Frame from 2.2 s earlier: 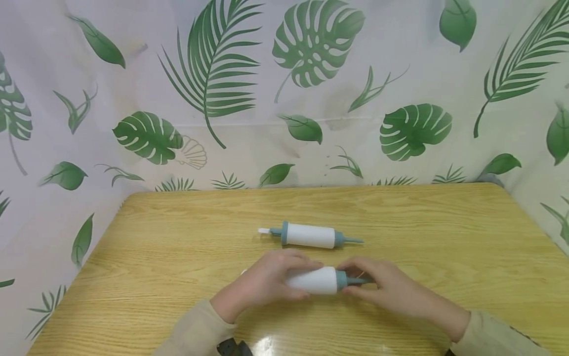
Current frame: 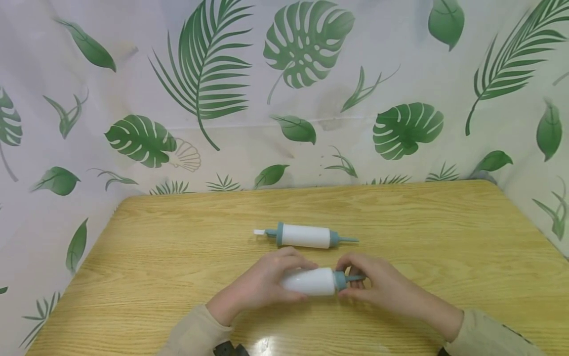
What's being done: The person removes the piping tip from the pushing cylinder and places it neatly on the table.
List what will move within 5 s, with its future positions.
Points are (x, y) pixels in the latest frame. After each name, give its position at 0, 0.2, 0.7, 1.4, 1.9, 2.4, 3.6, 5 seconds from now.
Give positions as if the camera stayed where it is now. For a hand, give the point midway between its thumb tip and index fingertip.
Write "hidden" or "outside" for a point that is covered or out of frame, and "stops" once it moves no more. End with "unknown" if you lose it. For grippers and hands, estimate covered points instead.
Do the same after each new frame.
white piping cylinder with plunger: (302, 282) (299, 279) (293, 285) (297, 284) (288, 296) stops
teal piping tip: (355, 278) (358, 276) (357, 277) (354, 280) (354, 280) (348, 278) (326, 270) (354, 276)
teal screw ring: (340, 280) (345, 278) (343, 278) (339, 280) (339, 279) (331, 275) (334, 270) (379, 269)
left hand: (319, 274) (316, 272) (312, 277) (329, 272) (340, 273) (335, 269) (335, 264) (350, 270)
right hand: (343, 275) (345, 273) (343, 273) (341, 275) (341, 274) (341, 270) (344, 266) (380, 263)

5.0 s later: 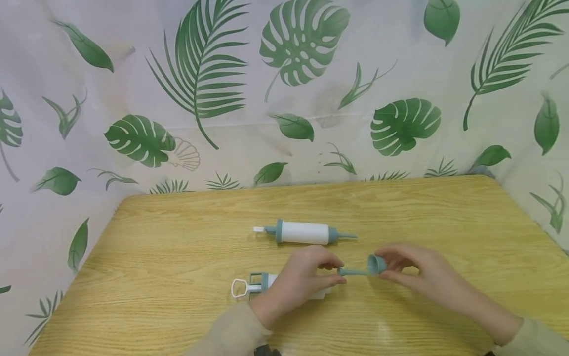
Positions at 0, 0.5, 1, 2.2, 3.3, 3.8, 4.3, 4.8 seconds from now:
teal piping tip: (353, 272) (360, 280) (362, 287) stops
teal screw ring: (377, 264) (396, 276) (397, 287) stops
left hand: (348, 266) (358, 272) (356, 281) (310, 221) (299, 228) stops
right hand: (378, 258) (393, 271) (393, 280) (348, 225) (333, 230) (336, 224) stops

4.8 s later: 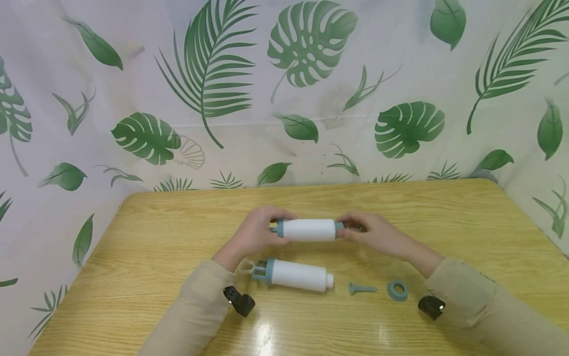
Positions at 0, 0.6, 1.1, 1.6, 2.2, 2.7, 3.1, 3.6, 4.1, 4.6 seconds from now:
white piping cylinder with plunger: (306, 229) (306, 235) (306, 234) (305, 232) (306, 230) (308, 231) (301, 231) (296, 234) (296, 232) (299, 188)

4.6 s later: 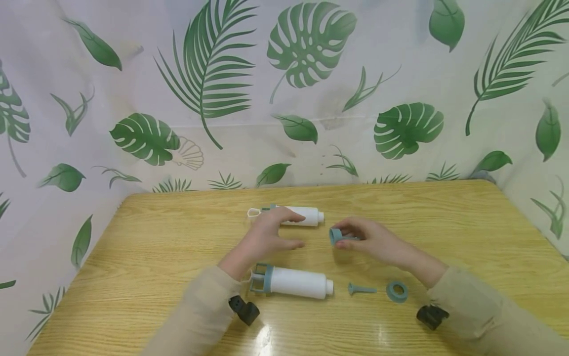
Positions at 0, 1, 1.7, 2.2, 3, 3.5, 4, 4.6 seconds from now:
teal piping tip: (350, 238) (336, 242) (334, 240) (319, 237) (326, 236) (325, 230) (338, 224) (346, 230)
teal screw ring: (335, 236) (324, 239) (325, 240) (327, 238) (335, 235) (352, 228) (372, 223) (377, 229)
left hand: (311, 227) (329, 236) (327, 237) (330, 234) (328, 234) (323, 228) (337, 222) (344, 226)
right hand: (339, 232) (335, 237) (342, 236) (335, 231) (341, 232) (355, 224) (371, 221) (375, 225)

